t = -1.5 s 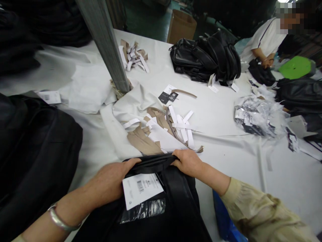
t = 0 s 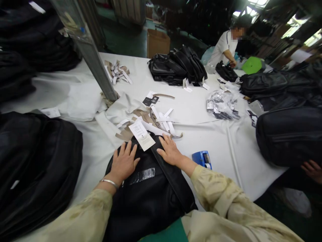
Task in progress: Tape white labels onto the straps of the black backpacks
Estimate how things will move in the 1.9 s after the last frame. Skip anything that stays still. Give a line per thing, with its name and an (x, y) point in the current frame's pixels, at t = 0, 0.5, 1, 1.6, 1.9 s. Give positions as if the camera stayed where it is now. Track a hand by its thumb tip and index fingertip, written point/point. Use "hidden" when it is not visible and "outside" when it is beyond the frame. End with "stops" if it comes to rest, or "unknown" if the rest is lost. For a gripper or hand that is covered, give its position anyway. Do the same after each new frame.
black backpack with white hang tag: (147, 187) (142, 185) (142, 193) (146, 207) outside
left hand: (138, 158)/(138, 147) outside/(152, 212) outside/(136, 219) outside/(129, 220) outside
right hand: (158, 151)/(160, 138) (168, 211)/(164, 193) (175, 231)/(165, 214) (178, 219)/(172, 214) outside

